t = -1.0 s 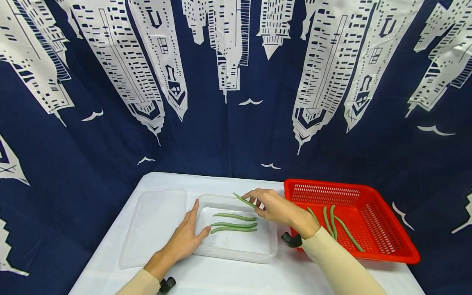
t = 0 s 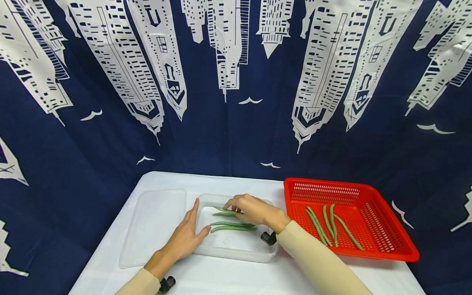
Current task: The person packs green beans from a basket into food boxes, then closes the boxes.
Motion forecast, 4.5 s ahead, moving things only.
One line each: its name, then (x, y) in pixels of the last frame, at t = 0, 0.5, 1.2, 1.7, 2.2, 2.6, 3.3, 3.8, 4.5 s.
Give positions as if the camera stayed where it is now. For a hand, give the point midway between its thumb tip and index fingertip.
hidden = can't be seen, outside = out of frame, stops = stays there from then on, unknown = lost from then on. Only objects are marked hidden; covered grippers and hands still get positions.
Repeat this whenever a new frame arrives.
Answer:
right hand: (235, 212) (234, 212) (235, 213) (242, 209) (269, 201) (298, 198) (335, 209) (345, 222) (347, 223)

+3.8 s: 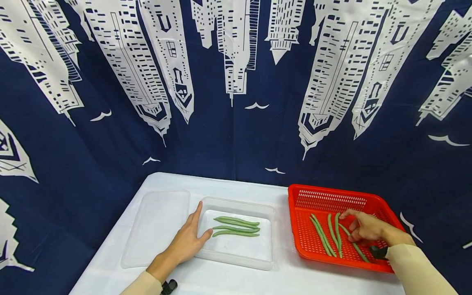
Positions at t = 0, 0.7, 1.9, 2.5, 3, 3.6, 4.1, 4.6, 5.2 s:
green bean: (355, 244) (354, 241) (336, 215) (324, 212) (313, 212) (298, 211) (282, 208) (268, 204) (252, 205)
right hand: (351, 231) (353, 232) (336, 214) (324, 211) (313, 208) (298, 208) (283, 206) (271, 203) (254, 203)

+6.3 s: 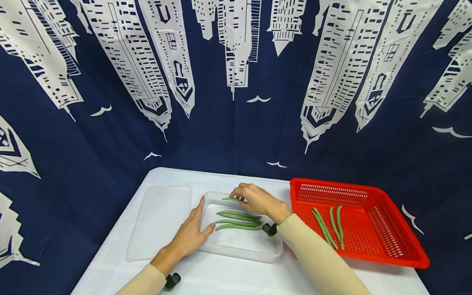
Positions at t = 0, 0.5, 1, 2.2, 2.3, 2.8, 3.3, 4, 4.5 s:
green bean: (239, 201) (246, 213) stops
right hand: (241, 199) (239, 201) (240, 201) (270, 198) (274, 199) (298, 199) (315, 209) (320, 219) (320, 218)

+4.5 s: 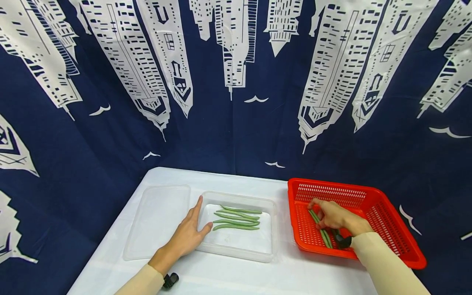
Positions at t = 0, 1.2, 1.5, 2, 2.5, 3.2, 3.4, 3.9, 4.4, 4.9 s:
green bean: (321, 225) (319, 215) (317, 213) (309, 208) (296, 205) (270, 206) (263, 207) (246, 212) (237, 219) (232, 224)
right hand: (317, 218) (315, 206) (312, 205) (306, 204) (294, 204) (270, 206) (263, 206) (247, 211) (237, 218) (230, 224)

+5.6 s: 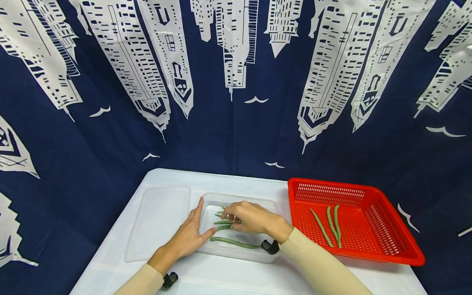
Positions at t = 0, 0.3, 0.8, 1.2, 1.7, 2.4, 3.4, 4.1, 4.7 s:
right hand: (232, 223) (234, 222) (248, 218) (261, 216) (286, 209) (315, 211) (320, 222) (320, 219) (320, 212)

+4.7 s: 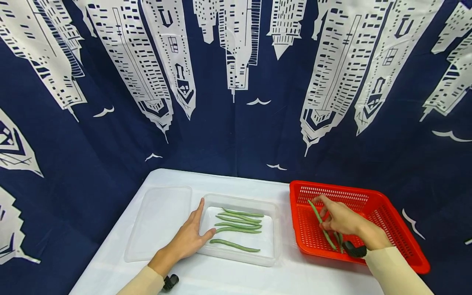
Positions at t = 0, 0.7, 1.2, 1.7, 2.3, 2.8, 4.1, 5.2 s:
green bean: (322, 224) (313, 222) (297, 222) (281, 220) (262, 221) (248, 225) (238, 239) (238, 239)
right hand: (322, 215) (314, 213) (295, 214) (280, 214) (263, 217) (251, 223) (241, 229) (252, 219)

